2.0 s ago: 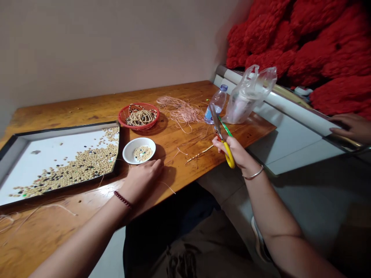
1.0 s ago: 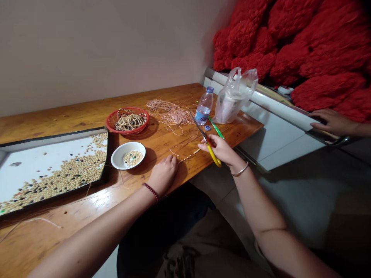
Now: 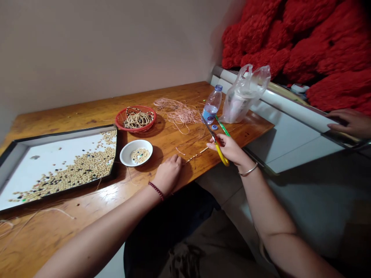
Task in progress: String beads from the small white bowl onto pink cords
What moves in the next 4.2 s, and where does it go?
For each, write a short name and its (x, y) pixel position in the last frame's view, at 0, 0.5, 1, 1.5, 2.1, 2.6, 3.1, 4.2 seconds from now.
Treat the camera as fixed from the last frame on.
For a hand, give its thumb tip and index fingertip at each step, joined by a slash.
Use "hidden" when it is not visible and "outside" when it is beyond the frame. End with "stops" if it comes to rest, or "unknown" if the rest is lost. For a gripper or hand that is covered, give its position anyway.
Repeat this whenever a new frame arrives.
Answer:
scissors with red and yellow handles: (216, 141) (191, 132) (170, 138) stops
pink cord strung with beads: (198, 154) (194, 156) (191, 158) (192, 156) (200, 149) (193, 146) (163, 141) (162, 147)
left hand: (181, 164)/(179, 166) (172, 167)/(172, 168) (174, 166)/(173, 167) (172, 165)/(171, 166) (171, 166)/(170, 166) (166, 164)/(166, 164) (144, 158)/(145, 156) (142, 155)/(143, 154)
right hand: (206, 146)/(211, 142) (190, 139)/(196, 134) (180, 153)/(177, 147) (200, 151)/(197, 149) (219, 137)/(219, 139) (208, 123)/(209, 127) (172, 120)/(173, 124) (170, 126)/(171, 129)

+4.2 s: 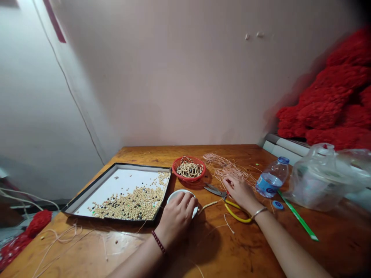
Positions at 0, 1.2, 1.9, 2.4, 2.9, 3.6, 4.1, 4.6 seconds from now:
pink cord strung with beads: (211, 204) (203, 207) (208, 204) (204, 200) (207, 205) (208, 203) (201, 202) (199, 201)
left hand: (193, 206)/(194, 205) (185, 191)/(185, 192) (189, 207)/(185, 208) (194, 198)/(192, 198) (196, 202)/(194, 201) (190, 211)/(184, 211) (192, 205)/(191, 204) (192, 207)/(190, 206)
right hand: (225, 182)/(224, 186) (198, 196)/(201, 204) (203, 189)/(205, 193) (203, 188)/(204, 194) (198, 194)/(198, 195) (200, 190)/(199, 192) (196, 202)/(200, 207) (196, 205)/(201, 210)

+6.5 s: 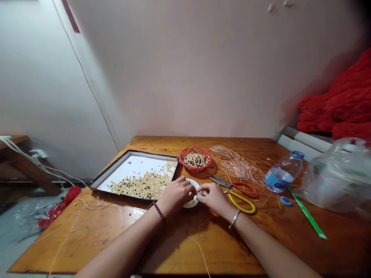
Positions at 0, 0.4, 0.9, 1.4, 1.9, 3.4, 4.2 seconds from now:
pink cord strung with beads: (199, 194) (201, 193) (203, 187) (204, 187) (205, 188) (201, 183) (201, 184)
left hand: (196, 193)/(194, 194) (196, 193)/(195, 193) (199, 185)/(192, 183) (200, 186)/(191, 184) (200, 187)/(191, 185) (198, 180)/(191, 179) (199, 181)/(192, 180)
right hand: (198, 195)/(196, 194) (201, 192)/(202, 193) (200, 183)/(209, 187) (201, 184)/(210, 188) (203, 183)/(207, 185) (200, 182)/(204, 192) (199, 184)/(204, 194)

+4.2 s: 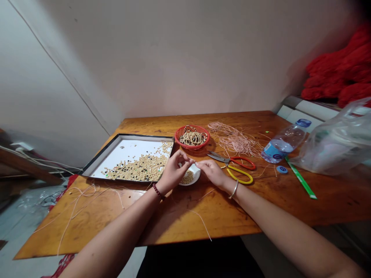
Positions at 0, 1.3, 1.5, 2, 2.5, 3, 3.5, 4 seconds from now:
left hand: (194, 161)/(187, 160) (196, 166)/(189, 164) (196, 167)/(188, 165) (197, 169)/(186, 165) (196, 170)/(184, 165) (199, 171)/(185, 167) stops
right hand: (195, 163)/(201, 173) (196, 164)/(199, 168) (195, 164)/(197, 167) (197, 160)/(195, 167) (196, 164)/(200, 168) (195, 167)/(206, 170) stops

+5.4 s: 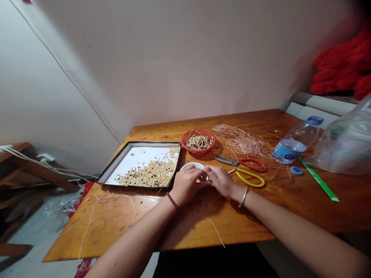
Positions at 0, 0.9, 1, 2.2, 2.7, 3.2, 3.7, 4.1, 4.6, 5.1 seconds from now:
pink cord strung with beads: (207, 179) (204, 173) (207, 171) (207, 165) (207, 163) (207, 165) (205, 166) (206, 171) (211, 173) (205, 172)
left hand: (211, 181)/(203, 181) (204, 172)/(196, 166) (203, 172)/(197, 166) (200, 171)/(198, 169) (202, 165)/(195, 163) (201, 165)/(194, 159) (204, 168)/(201, 167) (203, 170)/(198, 169) (196, 179)/(190, 178) (195, 176)/(194, 176)
right hand: (205, 169)/(206, 179) (202, 167)/(207, 174) (204, 164)/(209, 171) (206, 163)/(212, 167) (206, 162)/(212, 168) (206, 164)/(213, 168) (205, 166)/(209, 171) (202, 166)/(206, 174) (207, 169)/(210, 170) (203, 170)/(207, 173)

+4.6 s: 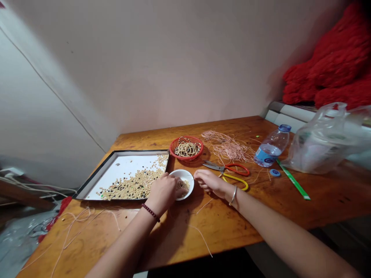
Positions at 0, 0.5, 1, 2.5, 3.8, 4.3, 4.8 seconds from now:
pink cord strung with beads: (198, 181) (194, 180) (195, 177) (194, 178) (207, 180) stops
left hand: (184, 188)/(179, 187) (183, 185)/(183, 185) (186, 177)/(187, 177) (191, 180)/(188, 179) (184, 176)/(187, 175) (195, 190)/(191, 190) (195, 190)/(193, 190)
right hand: (195, 177)/(197, 178) (191, 178)/(195, 181) (194, 176)/(199, 177) (192, 179)/(192, 180) (201, 164)/(201, 165) stops

